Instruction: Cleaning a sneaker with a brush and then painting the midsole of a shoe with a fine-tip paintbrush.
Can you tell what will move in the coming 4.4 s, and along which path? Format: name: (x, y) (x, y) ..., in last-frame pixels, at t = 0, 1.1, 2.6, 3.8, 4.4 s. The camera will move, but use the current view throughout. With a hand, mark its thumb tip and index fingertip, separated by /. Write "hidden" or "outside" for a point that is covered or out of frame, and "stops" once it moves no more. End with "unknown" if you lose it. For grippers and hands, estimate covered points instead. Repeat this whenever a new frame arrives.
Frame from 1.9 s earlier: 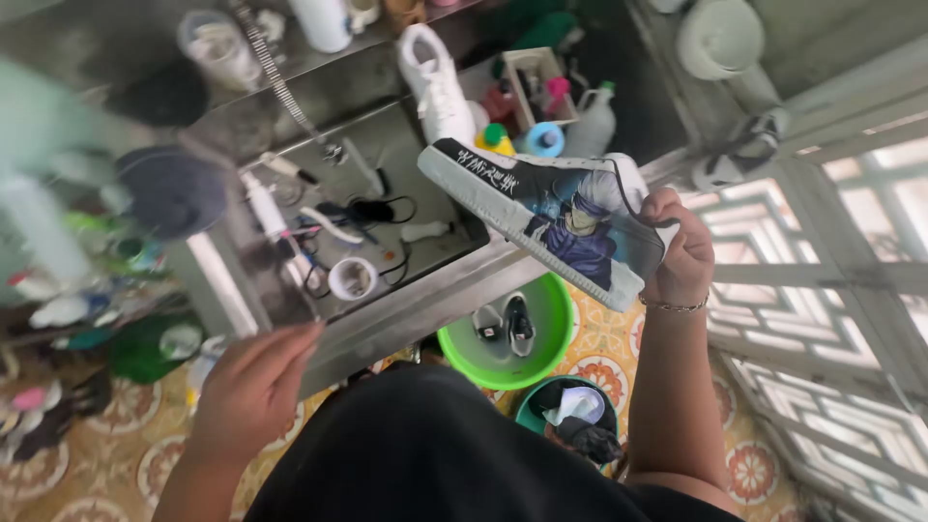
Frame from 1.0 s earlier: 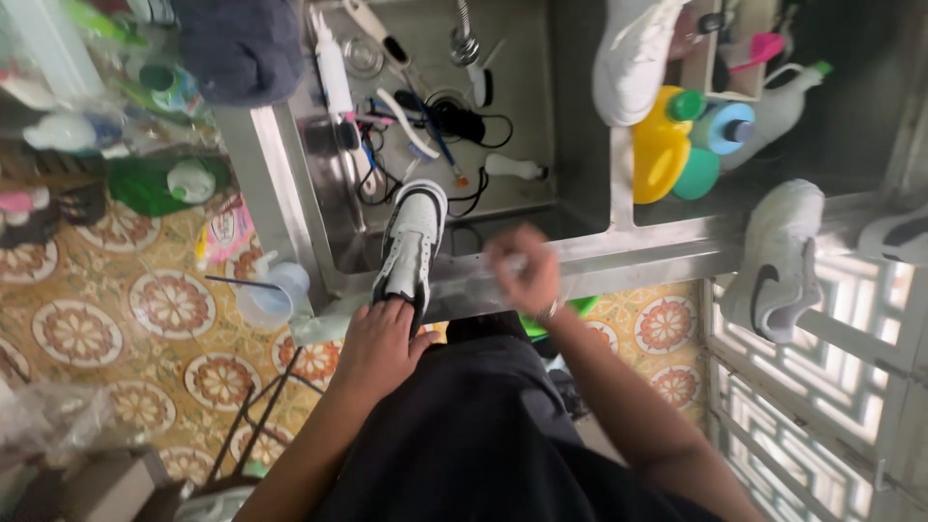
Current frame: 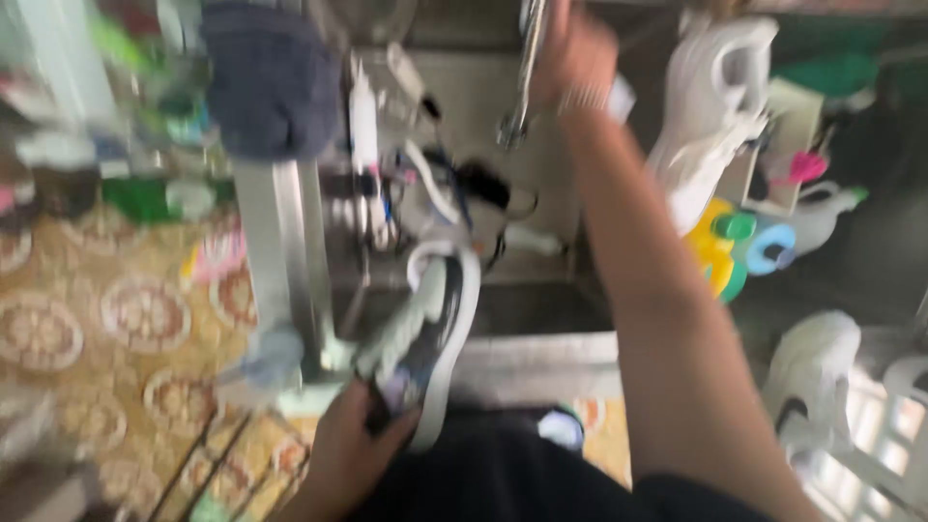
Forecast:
black and white sneaker with blue-purple anime art: (420, 341) (412, 352) (551, 493) (513, 493) (518, 482)
white scrub brush with dark bristles: (616, 99) (512, 192) (665, 475) (696, 395) (675, 392)
left hand: (412, 415)/(387, 371) (402, 433)/(383, 381) outside outside outside
right hand: (536, 84)/(567, 19) (513, 212)/(520, 175) (619, 455)/(673, 438) (648, 392)/(720, 368) (629, 391)/(684, 371)

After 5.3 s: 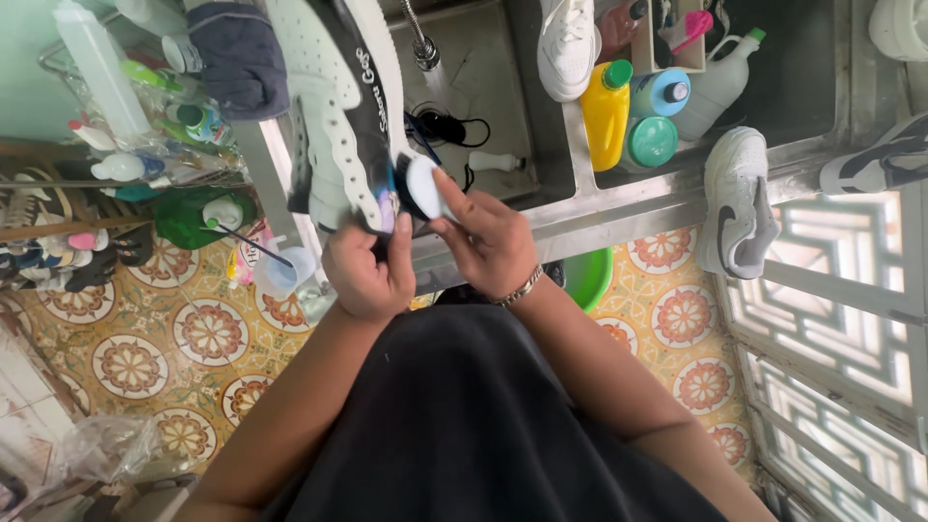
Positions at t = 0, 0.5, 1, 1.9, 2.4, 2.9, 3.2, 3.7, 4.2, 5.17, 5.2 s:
black and white sneaker with blue-purple anime art: (345, 116) (330, 118) (344, 116) (360, 199) (374, 199) (402, 240) (388, 252) (393, 269) (373, 245) (371, 234) (371, 233)
white scrub brush with dark bristles: (423, 187) (438, 187) (435, 169) (464, 161) (476, 157) (472, 162) (452, 186) (461, 166) (413, 235) (471, 179) (474, 179)
left hand: (407, 220)/(386, 222) (404, 207)/(402, 209) (410, 207)/(377, 201) (379, 254)/(344, 230) (335, 231)/(334, 206) (342, 250)/(358, 221) (331, 270)/(345, 233) (364, 354)/(344, 290) (311, 279)/(344, 249) (309, 265)/(339, 236) (309, 263)/(339, 233)
right hand: (437, 222)/(440, 169) (446, 219)/(449, 171) (445, 201)/(450, 154) (409, 212)/(406, 199) (490, 194)/(483, 149) (480, 189)/(488, 158) (464, 217)/(471, 188) (469, 190)/(477, 164) (436, 265)/(433, 229) (478, 211)/(485, 178) (483, 211)/(490, 176)

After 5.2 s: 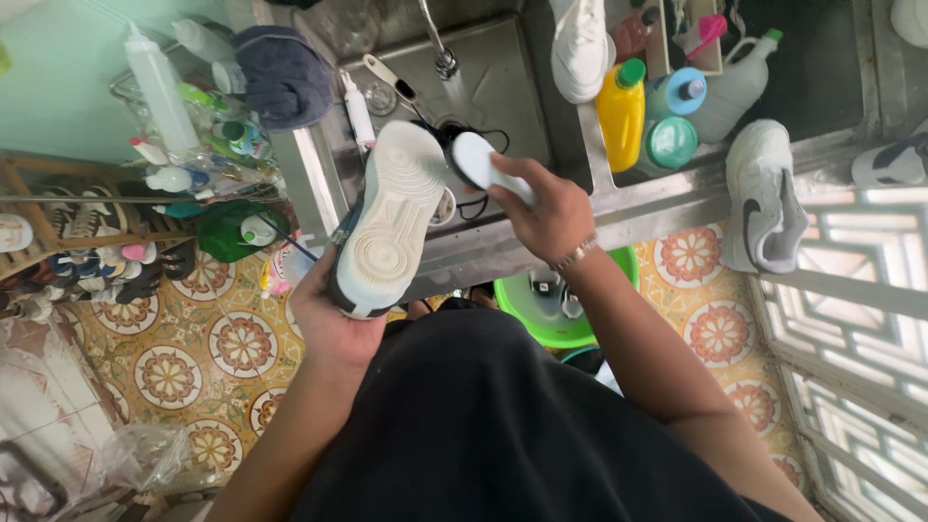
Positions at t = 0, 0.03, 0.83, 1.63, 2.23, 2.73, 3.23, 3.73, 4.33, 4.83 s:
black and white sneaker with blue-purple anime art: (389, 220) (388, 220) (335, 152) (380, 109) (430, 137) (444, 168) (384, 79) (347, 78) (362, 70) (368, 119)
white scrub brush with dark bristles: (481, 164) (485, 165) (464, 204) (486, 161) (494, 144) (474, 140) (463, 186) (476, 166) (496, 135) (405, 106)
left hand: (330, 248)/(359, 222) (330, 246)/(358, 219) (389, 192)/(323, 179) (417, 136)/(376, 134) (416, 131)/(409, 138) (413, 168)/(426, 151) (401, 146)/(369, 110) (361, 151)/(347, 142) (371, 88)/(346, 80) (342, 19)/(329, 67)
right hand: (490, 196)/(495, 162) (494, 195)/(500, 161) (473, 233)/(479, 204) (491, 183)/(497, 157) (498, 164)/(507, 139) (479, 158)/(489, 133) (486, 197)/(466, 174) (451, 217)/(440, 199) (509, 181)/(503, 136) (435, 135)/(424, 99)

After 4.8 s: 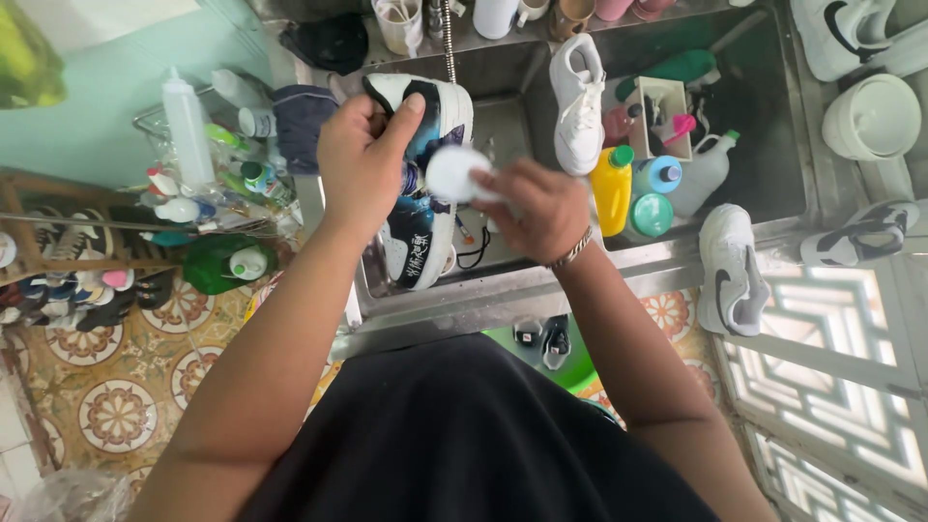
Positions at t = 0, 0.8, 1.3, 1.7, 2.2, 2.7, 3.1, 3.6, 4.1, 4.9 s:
black and white sneaker with blue-purple anime art: (423, 181) (432, 200) (413, 164) (392, 164) (386, 184) (376, 191) (362, 201) (358, 202) (356, 209) (376, 190)
white scrub brush with dark bristles: (460, 174) (457, 194) (483, 202) (503, 204) (483, 205) (478, 203) (476, 211) (484, 221) (509, 224) (512, 175)
left hand: (417, 100)/(395, 135) (412, 124)/(402, 167) (382, 133)/(379, 122) (371, 146)/(330, 133) (371, 183)/(331, 175) (341, 187)/(307, 176) (298, 195)/(292, 179) (269, 190)/(293, 165) (255, 210)/(278, 176) (315, 177)/(327, 168)
right hand: (480, 199)/(479, 170) (482, 215)/(479, 187) (489, 228)/(494, 200) (505, 225)/(517, 203) (492, 227)/(502, 204) (487, 229)/(498, 204) (483, 235)/(495, 207) (495, 240)/(511, 215) (513, 245)/(526, 223) (491, 189)/(509, 188)

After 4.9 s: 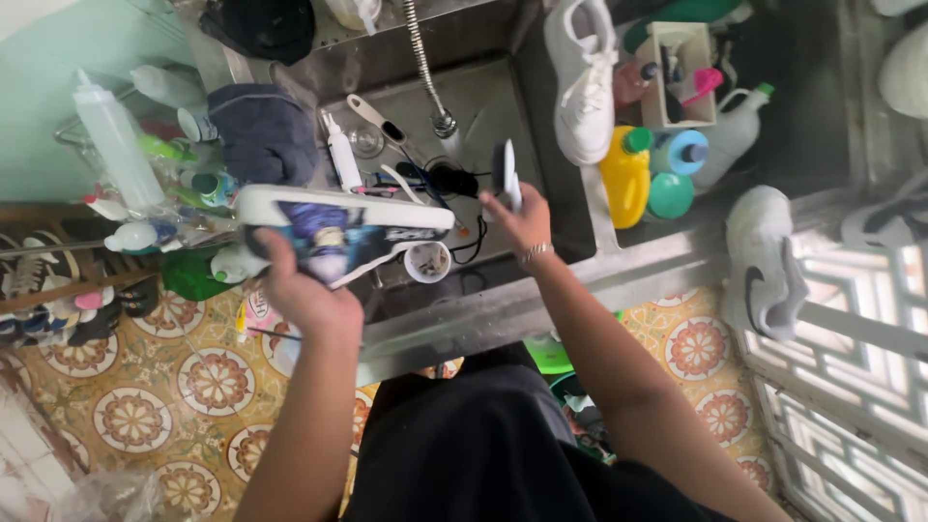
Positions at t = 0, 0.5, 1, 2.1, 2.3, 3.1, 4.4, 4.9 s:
black and white sneaker with blue-purple anime art: (341, 232) (410, 213) (426, 202) (421, 206) (421, 217) (419, 281) (205, 382) (239, 339)
white scrub brush with dark bristles: (506, 174) (421, 92) (449, 94) (446, 110) (461, 104) (454, 155) hidden hidden
dark navy cloth: (264, 133) (264, 133) (264, 133) (264, 133) (264, 133) (264, 133) (242, 213) (270, 367)
flexible metal faucet hose: (428, 75) (394, 110) (416, 113) (410, 105) (419, 109) (393, 94) stops
left hand: (259, 234)/(275, 211) (369, 204)/(377, 208) (385, 196)/(392, 202) (425, 229)/(420, 226) (426, 259)/(432, 246) (424, 382)/(416, 368) outside/(162, 442) (180, 427)/(218, 375)
right hand: (482, 195)/(503, 188) (390, 143)/(405, 133) (418, 142)/(446, 138) (418, 154)/(440, 152) (427, 151)/(448, 149) (443, 189)/(446, 202) (260, 178)/(180, 164) (202, 471)/(196, 391)

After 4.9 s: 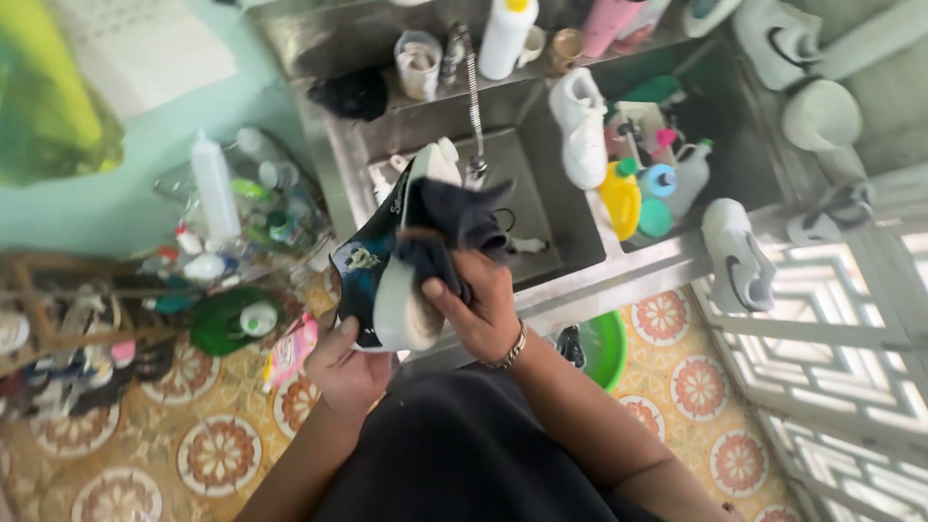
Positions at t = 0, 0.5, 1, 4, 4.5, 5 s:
black and white sneaker with blue-purple anime art: (394, 254) (490, 269) (460, 227) hidden hidden hidden
dark navy cloth: (452, 232) (591, 210) (527, 241) hidden hidden hidden
left hand: (347, 322)/(374, 284) (463, 373)/(461, 353) (496, 327)/(494, 315) unknown
right hand: (423, 284)/(414, 238) (624, 203)/(596, 174) (529, 296)/(510, 250) outside outside outside

